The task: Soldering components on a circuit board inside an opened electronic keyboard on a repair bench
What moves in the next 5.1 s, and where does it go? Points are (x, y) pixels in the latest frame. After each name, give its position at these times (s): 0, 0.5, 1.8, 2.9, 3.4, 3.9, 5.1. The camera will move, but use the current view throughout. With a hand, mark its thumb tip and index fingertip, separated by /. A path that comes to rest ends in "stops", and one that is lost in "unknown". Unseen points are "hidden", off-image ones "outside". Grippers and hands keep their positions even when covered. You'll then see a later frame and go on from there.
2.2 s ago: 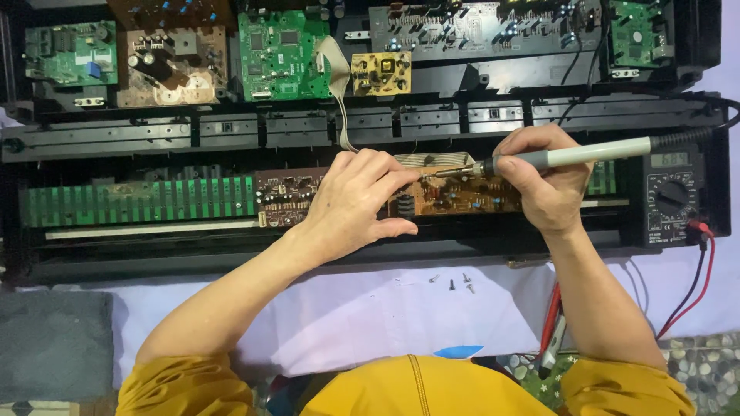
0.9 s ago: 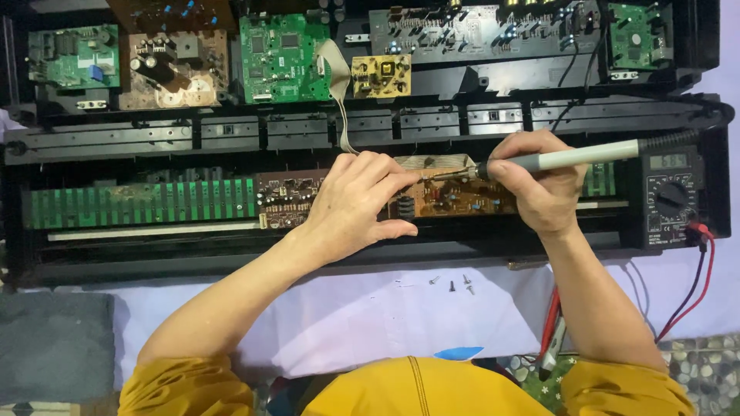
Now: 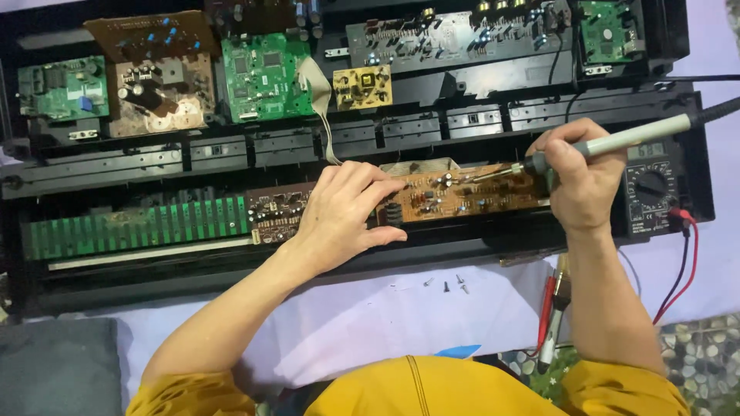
white and grey soldering iron: (590, 148) (587, 144) (550, 179) (550, 180) (550, 180) (553, 179) (561, 169)
right hand: (550, 142)/(548, 148) (553, 140)/(550, 147) (508, 180)/(505, 174) (507, 179)/(506, 175) (506, 179)/(505, 177) (511, 175)/(510, 176) (519, 166)/(520, 170)

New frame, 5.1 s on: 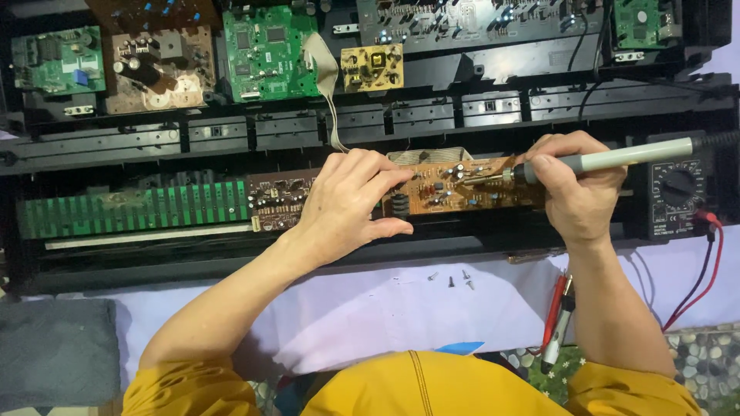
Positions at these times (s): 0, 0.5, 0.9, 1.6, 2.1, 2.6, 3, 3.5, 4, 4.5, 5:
white and grey soldering iron: (584, 163) (587, 163) (588, 158) (588, 161) (584, 159) (587, 159) (585, 158) (589, 157) (589, 161) (621, 146) (615, 140)
right hand: (537, 158)/(539, 162) (536, 160)/(540, 162) (540, 156)/(543, 159) (536, 158)/(542, 159) (538, 155)/(540, 159) (537, 155)/(539, 159) (538, 154)/(539, 158) (541, 150)/(542, 156) (536, 159)/(540, 159) (572, 137)/(570, 146) (570, 135)/(568, 139)

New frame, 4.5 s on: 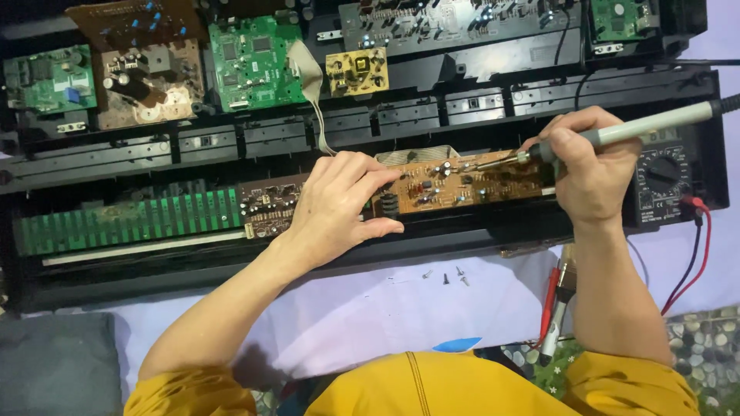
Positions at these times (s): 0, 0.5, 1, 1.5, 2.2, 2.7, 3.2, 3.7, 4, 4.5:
white and grey soldering iron: (601, 136) (596, 131) (598, 130) (604, 131) (583, 147) (581, 160) (578, 165) (569, 166) (558, 169) (555, 173)
right hand: (554, 130)/(552, 139) (551, 129)/(550, 133) (556, 124)/(551, 129) (560, 123)/(558, 130) (538, 141)/(537, 147) (535, 150)/(536, 155) (529, 155)/(532, 161) (516, 170)/(512, 160) (506, 176)/(504, 166) (502, 178)/(500, 172)

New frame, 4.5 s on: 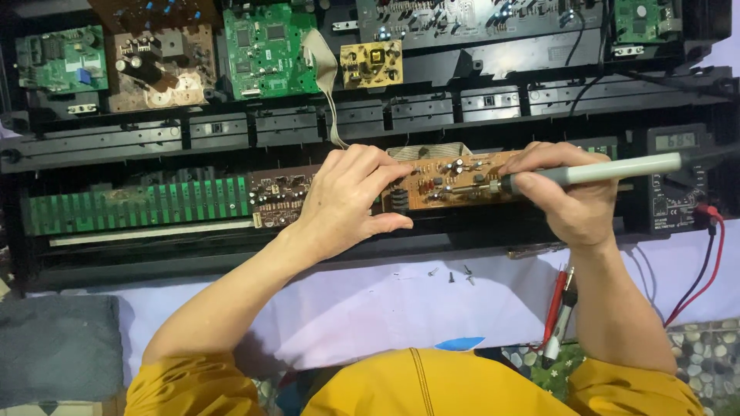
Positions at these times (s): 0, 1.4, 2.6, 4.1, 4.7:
white and grey soldering iron: (571, 174) (562, 174) (570, 183) (567, 187) (565, 192)

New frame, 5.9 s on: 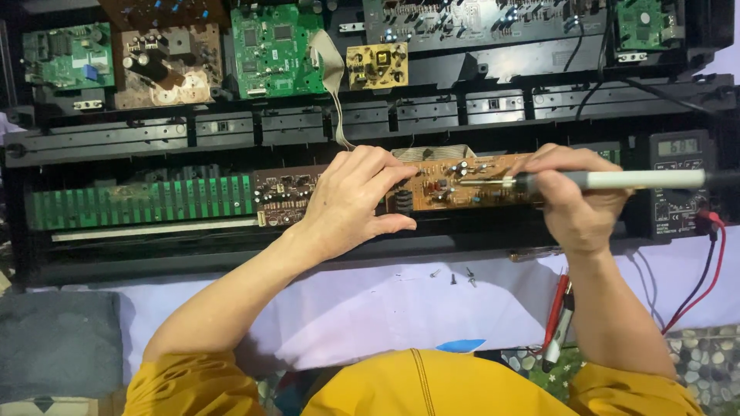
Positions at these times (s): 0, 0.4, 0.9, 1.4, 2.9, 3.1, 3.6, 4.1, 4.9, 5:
white and grey soldering iron: (591, 180) (579, 178) (572, 177) (573, 177) (575, 177) (574, 177) (570, 179) (567, 179) (562, 182) (561, 183)
right hand: (537, 177)/(529, 171) (528, 176)/(520, 169) (524, 175)/(518, 170) (524, 174)/(518, 170) (526, 175)/(518, 173) (526, 175)/(518, 172) (522, 179)/(514, 176) (518, 180)/(511, 174) (514, 185)/(507, 175) (512, 186)/(505, 178)

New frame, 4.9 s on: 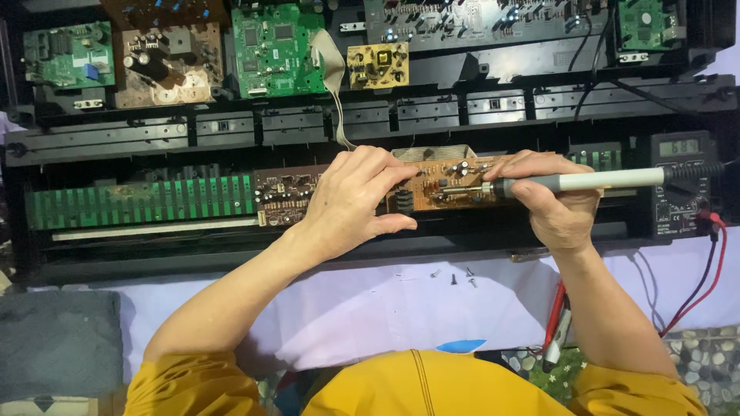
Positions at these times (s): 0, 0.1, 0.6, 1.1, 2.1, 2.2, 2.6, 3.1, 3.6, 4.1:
white and grey soldering iron: (563, 183) (562, 184) (559, 193) (555, 198) (556, 201) (557, 199) (567, 192) (566, 190) (568, 189) (597, 171)
left hand: (414, 226)/(411, 172) (413, 225)/(411, 172) (414, 225)/(412, 173) (414, 225)/(413, 172) (413, 224)/(421, 186) (414, 224)/(421, 186) (412, 225)/(424, 179) (411, 225)/(425, 181) (412, 225)/(423, 180) (413, 227)/(417, 169)
right hand: (515, 185)/(507, 176) (512, 186)/(506, 178) (506, 195)/(501, 180) (501, 196)/(498, 184) (500, 195)/(498, 186) (501, 193)/(499, 184) (518, 189)/(511, 182) (516, 189)/(509, 181) (521, 187)/(512, 181) (550, 161)/(543, 168)

